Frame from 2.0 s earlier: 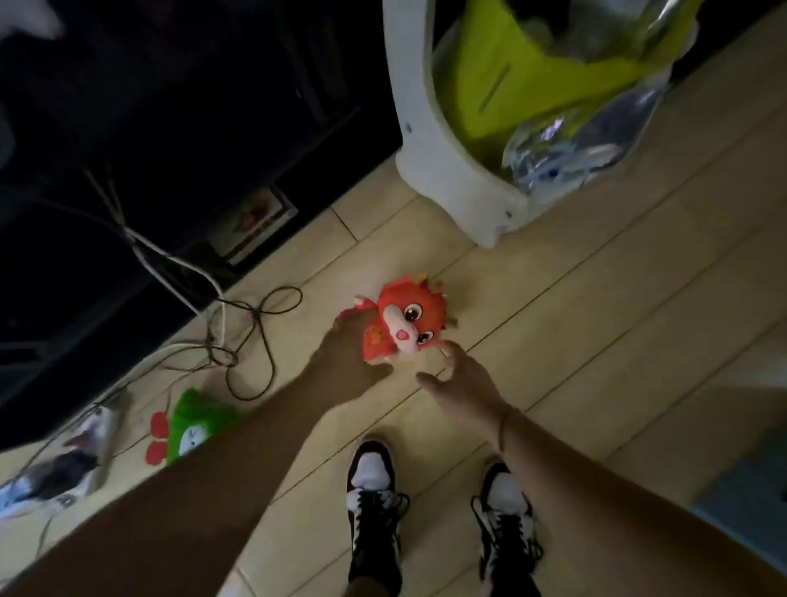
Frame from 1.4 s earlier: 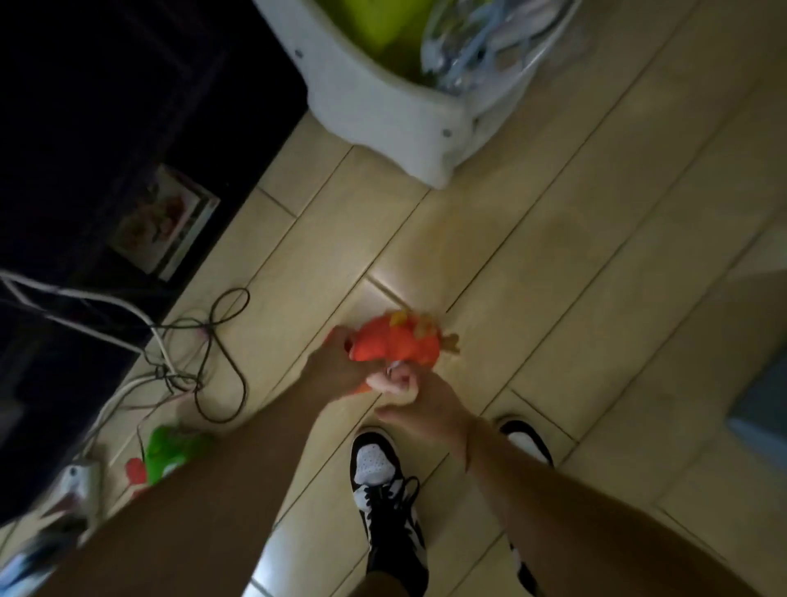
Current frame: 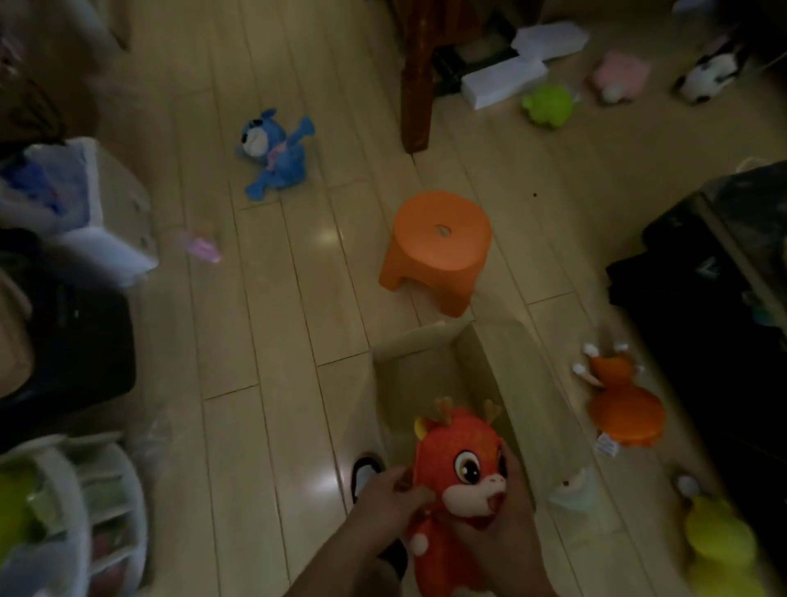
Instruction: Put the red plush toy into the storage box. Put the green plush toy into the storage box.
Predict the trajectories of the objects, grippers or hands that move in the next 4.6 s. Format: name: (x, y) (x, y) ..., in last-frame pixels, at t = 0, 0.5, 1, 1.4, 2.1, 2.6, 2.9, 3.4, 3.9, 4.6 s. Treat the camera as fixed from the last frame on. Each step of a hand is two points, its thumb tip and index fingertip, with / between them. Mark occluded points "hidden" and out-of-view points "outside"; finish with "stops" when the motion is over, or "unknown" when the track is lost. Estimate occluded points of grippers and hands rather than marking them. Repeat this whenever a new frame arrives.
red dragon plush toy: (457, 492) (449, 442) (426, 402) (391, 410) (399, 416) stops
pale green sheep plush toy: (574, 490) (574, 490) (574, 490) (574, 490) (574, 490) (574, 490) (576, 454) (660, 552) (547, 493) (437, 437)
beige fabric storage box: (473, 412) (463, 429) (466, 420) (457, 420) (440, 426) (440, 426) (440, 426) (440, 426) (440, 426) (455, 433)
left hand: (436, 495)/(434, 489) (398, 359)/(404, 336) (380, 406)/(380, 388) (351, 421)/(363, 394) (462, 428)/(460, 426) (642, 538)/(624, 513) (594, 504)/(577, 485) (649, 587)/(658, 521) (549, 498)/(513, 447) (455, 502)/(451, 482)
right hand: (437, 517)/(486, 447) (436, 437)/(472, 403) (419, 397)/(446, 363) (381, 413)/(417, 397) (569, 491)/(576, 498) (647, 586)/(648, 577) (581, 495)/(589, 496) (661, 571)/(666, 534) (554, 534)/(580, 455) (442, 448)/(468, 428)

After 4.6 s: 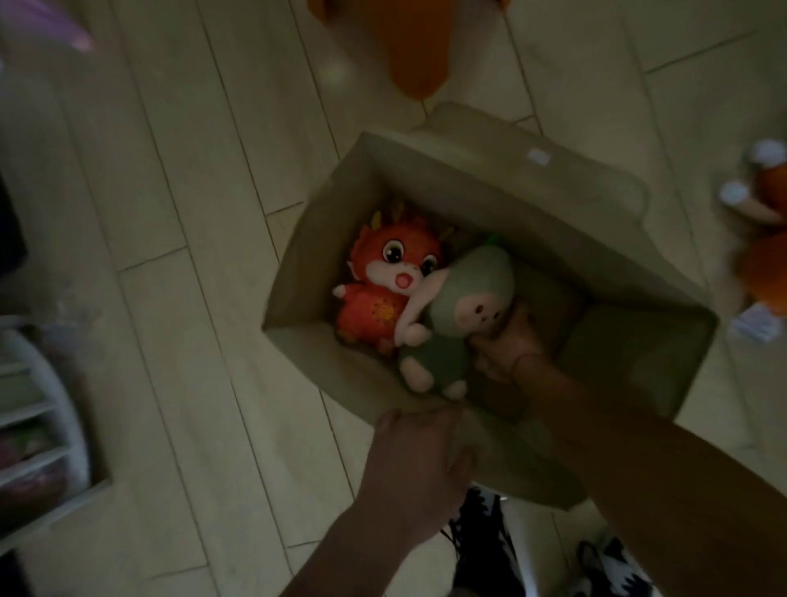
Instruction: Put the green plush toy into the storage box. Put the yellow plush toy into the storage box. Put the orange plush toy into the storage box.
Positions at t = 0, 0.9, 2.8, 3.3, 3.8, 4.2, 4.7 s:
yellow plush toy: outside outside (736, 530) (598, 386) (551, 337) stops
orange plush doll: (767, 240) (767, 240) (767, 240) (767, 240) (767, 240) (767, 240) outside
beige fabric storage box: (486, 314) (483, 292) stops
left hand: (477, 442)/(473, 402) outside unknown
right hand: (462, 336)/(510, 303) outside outside unknown

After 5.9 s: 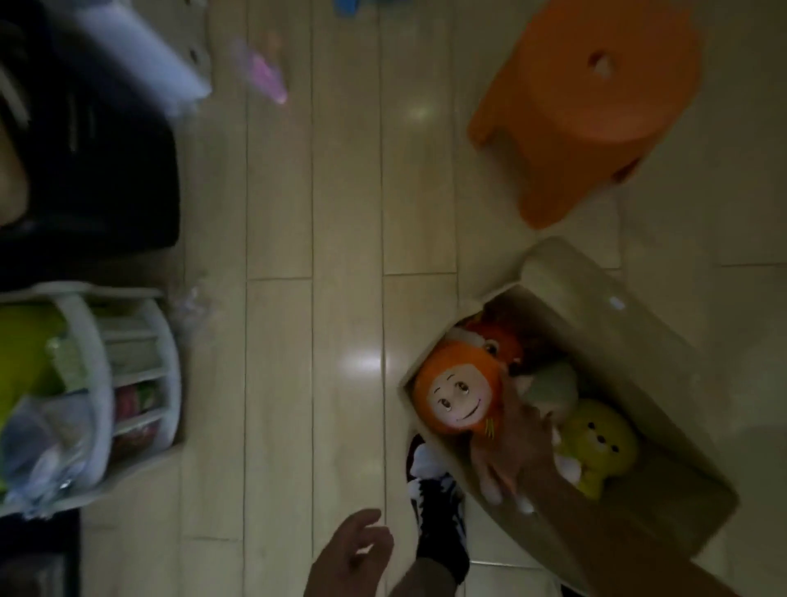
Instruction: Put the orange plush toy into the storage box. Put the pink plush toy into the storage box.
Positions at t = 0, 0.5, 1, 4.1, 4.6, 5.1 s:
small pink and purple plush toy: (263, 74) (263, 74) (263, 74) outside (612, 172) (695, 523)

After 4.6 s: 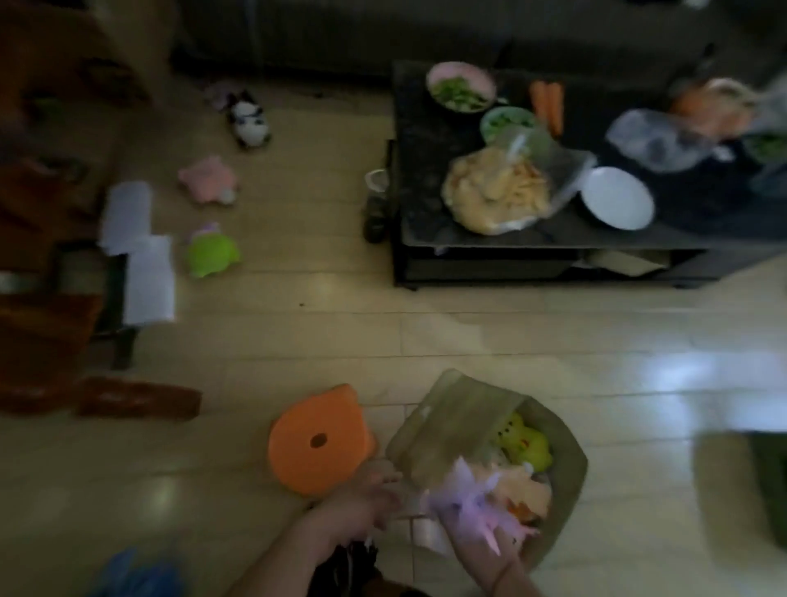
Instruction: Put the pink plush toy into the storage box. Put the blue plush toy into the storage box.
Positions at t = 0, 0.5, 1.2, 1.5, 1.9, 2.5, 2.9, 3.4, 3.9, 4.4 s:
small pink and purple plush toy: (443, 536) (555, 469) (501, 450) (501, 450) hidden hidden hidden hidden hidden hidden
blue dog plush toy: (138, 577) (138, 577) (138, 577) (138, 577) (138, 577) (138, 577) outside outside outside outside
left hand: (405, 495)/(409, 482) (558, 509)/(546, 499) (520, 502)/(516, 500) (477, 494)/(476, 496) (340, 540)/(343, 536) outside outside outside outside outside/(165, 596)

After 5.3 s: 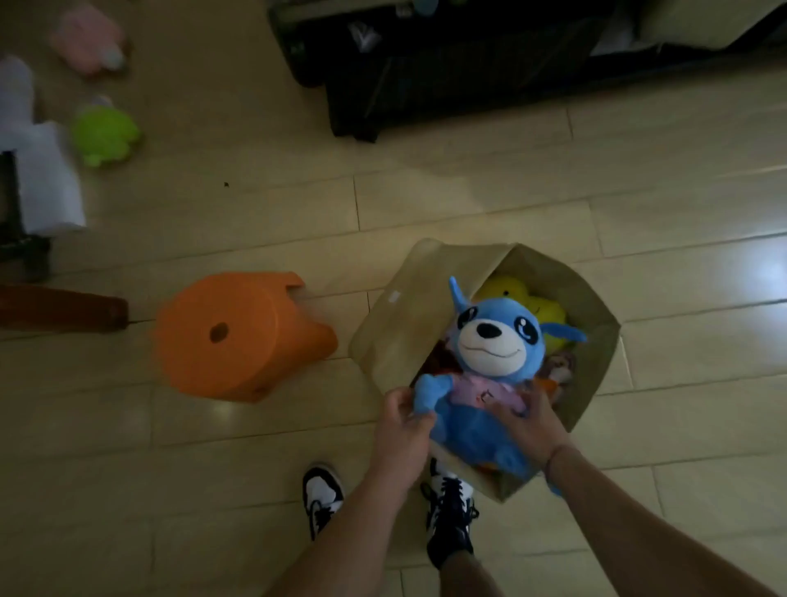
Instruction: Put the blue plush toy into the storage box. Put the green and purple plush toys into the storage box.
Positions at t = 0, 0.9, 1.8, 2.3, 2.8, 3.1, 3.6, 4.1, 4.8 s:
blue dog plush toy: (492, 382) (469, 339) stops
green and purple plush doll: (106, 133) (106, 133) (106, 133) (106, 133) (106, 133) (106, 133) (106, 133) (119, 127) outside
left hand: (434, 413)/(423, 394) (220, 412)/(196, 385) outside outside outside outside (28, 90)/(35, 104) (72, 114)/(84, 139) outside
right hand: (479, 399)/(508, 379) (289, 363)/(292, 294) outside/(42, 242) outside outside outside (82, 70)/(104, 74) (98, 106)/(128, 110) outside

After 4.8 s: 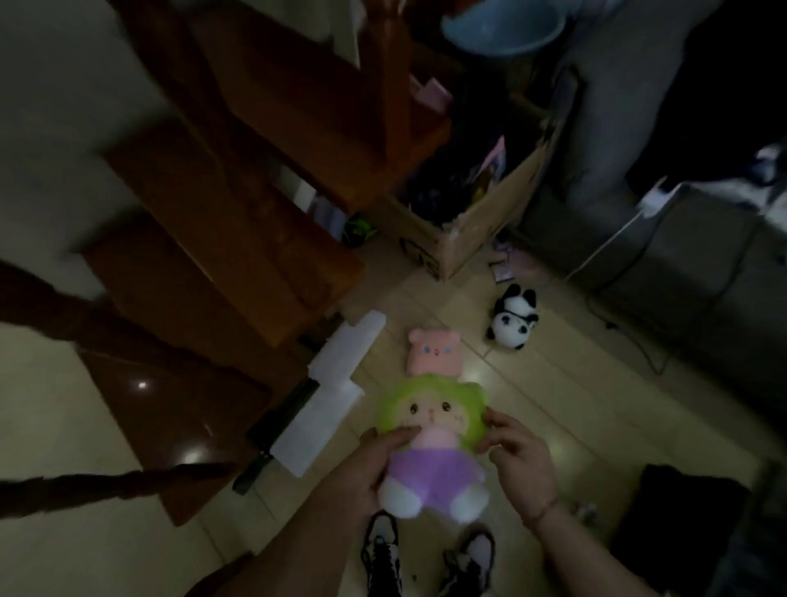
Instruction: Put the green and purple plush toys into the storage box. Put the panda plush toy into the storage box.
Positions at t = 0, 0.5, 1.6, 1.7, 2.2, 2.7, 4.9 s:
green and purple plush doll: (433, 446) (443, 587) outside outside outside outside hidden
left hand: (425, 432)/(420, 432) outside/(412, 593) outside outside outside outside (519, 306)/(511, 305)
right hand: (492, 455)/(475, 453) (478, 561)/(478, 543) outside outside outside outside (550, 310)/(551, 313)

